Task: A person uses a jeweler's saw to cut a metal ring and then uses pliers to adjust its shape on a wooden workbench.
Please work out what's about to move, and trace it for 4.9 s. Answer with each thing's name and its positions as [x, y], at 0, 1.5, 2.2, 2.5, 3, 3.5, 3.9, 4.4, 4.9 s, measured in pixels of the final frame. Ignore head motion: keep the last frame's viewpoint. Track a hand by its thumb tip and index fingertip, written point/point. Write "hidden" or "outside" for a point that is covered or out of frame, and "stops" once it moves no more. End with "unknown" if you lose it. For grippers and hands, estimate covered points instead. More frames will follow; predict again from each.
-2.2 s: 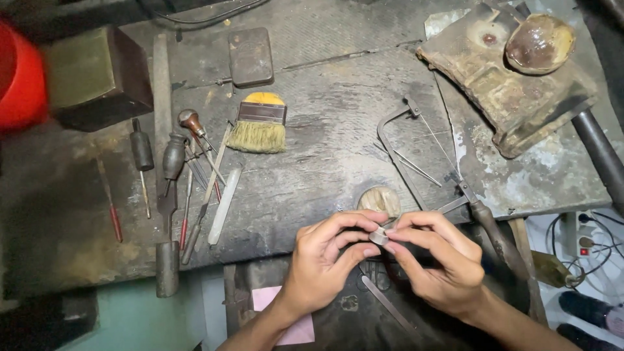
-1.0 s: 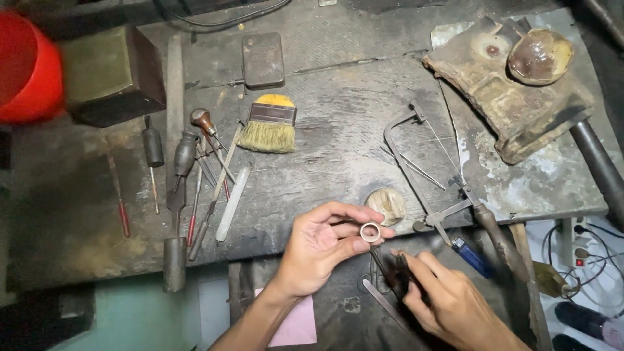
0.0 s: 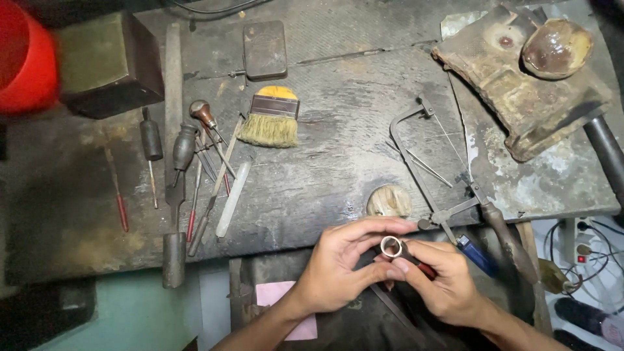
silver metal ring: [391, 247] [362, 216] [382, 228] [382, 228] [390, 236] stops
red-handled pliers: [417, 264] [410, 248] [407, 257] [408, 255] [416, 254] [416, 262] stops
left hand: [401, 271]/[405, 232] [367, 223]/[370, 188] [384, 236]/[390, 215] [387, 237]/[394, 214] [394, 249]/[403, 218] [392, 254]/[401, 234] [390, 259]/[403, 235] [395, 258]/[404, 227] [396, 254]/[410, 233]
right hand: [397, 263]/[384, 256] [397, 253]/[381, 241] [399, 255]/[382, 265] [400, 254]/[384, 264] [403, 255]/[402, 270] [402, 264]/[405, 280] [404, 266]/[400, 276] [401, 260]/[401, 275] [403, 264]/[396, 260]

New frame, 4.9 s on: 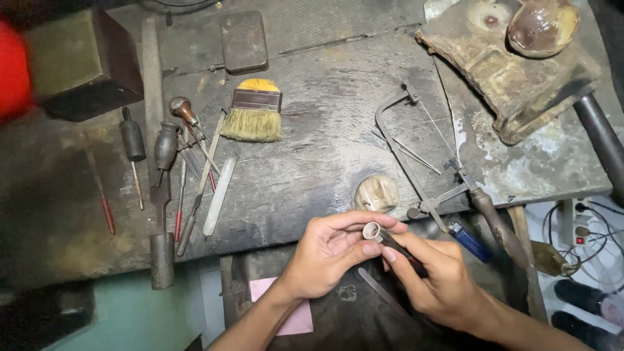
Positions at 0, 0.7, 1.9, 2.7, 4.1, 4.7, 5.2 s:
silver metal ring: [371, 231] [356, 223] [330, 220] [333, 217] [332, 210] [336, 217] [339, 219]
red-handled pliers: [400, 253] [390, 258] [342, 247] [353, 248] stops
left hand: [378, 246]/[393, 224] [365, 231]/[358, 213] [333, 222]/[328, 215] [335, 221]/[339, 211] [329, 216]/[332, 205] [331, 219]/[341, 209] [339, 224]/[343, 210]
right hand: [388, 255]/[382, 251] [387, 257]/[368, 263] [338, 234]/[327, 247] [350, 239]/[334, 258] [349, 242]/[331, 253] [353, 238]/[332, 252] [347, 241]/[352, 256]

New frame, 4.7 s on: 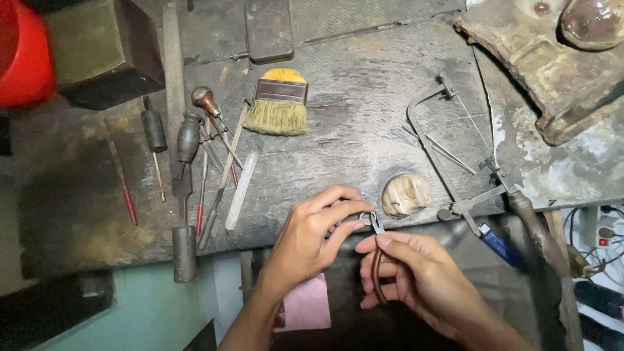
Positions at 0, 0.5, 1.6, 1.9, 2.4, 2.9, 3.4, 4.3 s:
silver metal ring: [367, 217] [369, 219] [393, 233] [394, 237] [383, 235] [373, 231] [381, 223] [383, 246]
red-handled pliers: [378, 248] [380, 245] hidden hidden hidden [412, 258] [409, 260] hidden
left hand: [361, 220]/[372, 209] [368, 225]/[373, 210] [389, 244]/[393, 220] [394, 254]/[389, 229] [388, 239]/[372, 234] [396, 245]/[362, 234] [387, 235]/[381, 215] [405, 267]/[372, 243]
right hand: [380, 238]/[357, 251] [373, 241]/[378, 257] [419, 258]/[415, 253] [412, 249]/[415, 244] [406, 247]/[402, 240] [418, 277]/[421, 253] [420, 276]/[421, 262] [422, 275]/[396, 244]

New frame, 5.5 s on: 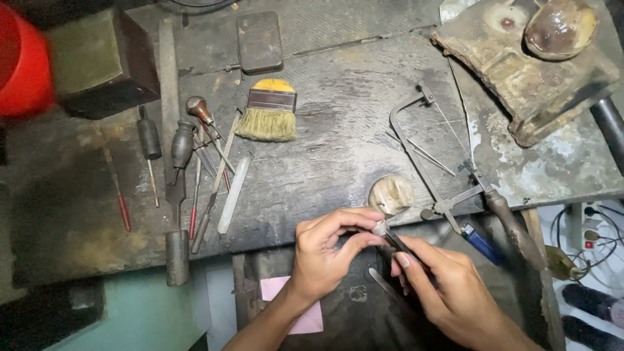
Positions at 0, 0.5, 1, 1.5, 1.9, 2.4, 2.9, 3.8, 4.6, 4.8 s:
silver metal ring: [379, 229] [383, 228] [413, 210] [415, 207] [413, 206] [414, 207] [410, 226] [399, 247] [395, 252] [398, 255]
red-handled pliers: [404, 253] [403, 251] [427, 230] [430, 222] [428, 219] [428, 219] [430, 239] [420, 271] [411, 273] [418, 274]
left hand: [380, 235]/[373, 228] [383, 237]/[377, 227] [412, 217]/[401, 191] [417, 207]/[398, 206] [413, 202]/[396, 212] [415, 204]/[397, 214] [423, 251]/[412, 201] [395, 253]/[393, 248] [393, 253]/[383, 262] [399, 265]/[386, 261]
right hand: [402, 262]/[386, 246] [399, 257]/[384, 259] [428, 238]/[421, 247] [430, 231]/[439, 246] [427, 230]/[440, 244] [424, 228]/[434, 239] [430, 251]/[442, 272] [417, 281]/[404, 277] [404, 277]/[394, 283] [411, 282]/[405, 286]

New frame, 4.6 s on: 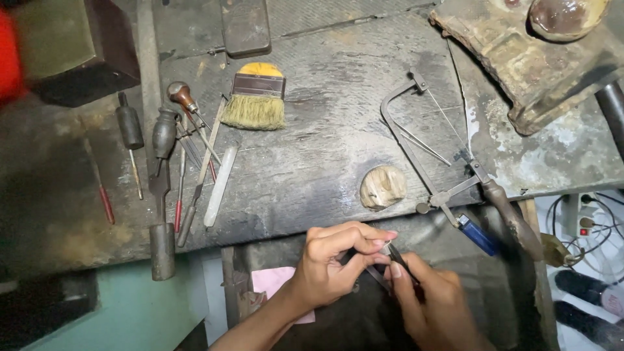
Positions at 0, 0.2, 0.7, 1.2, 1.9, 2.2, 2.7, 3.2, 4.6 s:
silver metal ring: [386, 248] [389, 250] [375, 243] [360, 238] [368, 241] [372, 242] [375, 250] [383, 249] [375, 237]
red-handled pliers: [404, 267] [410, 267] [408, 272] [398, 275] [390, 268] [396, 268] [397, 272] [402, 268] [413, 267]
left hand: [384, 249]/[373, 258] [390, 260]/[377, 256] [380, 250]/[381, 232] [376, 240]/[367, 236] [378, 242]/[368, 226] [378, 247]/[376, 231] [373, 249]/[378, 243] [385, 259]/[381, 243] [374, 245]/[376, 229]
right hand: [396, 271]/[386, 277] [403, 276]/[398, 279] [403, 281]/[387, 270] [394, 284]/[380, 272] [384, 275]/[370, 265] [388, 270]/[373, 269] [389, 276]/[378, 281] [395, 273]/[386, 297] [397, 271]/[380, 257]

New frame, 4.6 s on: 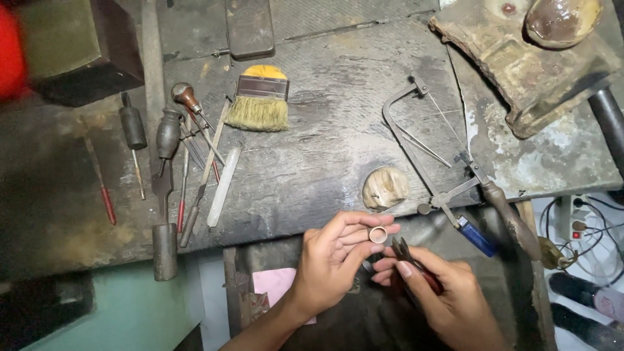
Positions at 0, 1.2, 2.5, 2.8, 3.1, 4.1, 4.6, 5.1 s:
silver metal ring: [378, 235] [388, 256] [395, 238] [395, 243] [405, 234] [393, 230] [405, 247] [408, 255]
red-handled pliers: [414, 264] [414, 273] [414, 272] [415, 276] [425, 263] [419, 262] [430, 271] [433, 278]
left hand: [377, 243]/[378, 227] [395, 270]/[389, 247] [412, 253]/[419, 244] [411, 255]/[416, 249] [413, 258]/[417, 225] [389, 240]/[401, 218] [401, 258]/[399, 209] [404, 268]/[401, 218]
right hand: [399, 269]/[382, 255] [400, 276]/[394, 260] [407, 258]/[406, 252] [409, 263]/[401, 269] [410, 259]/[403, 252] [410, 266]/[399, 250] [413, 269]/[404, 249] [413, 273]/[406, 258]

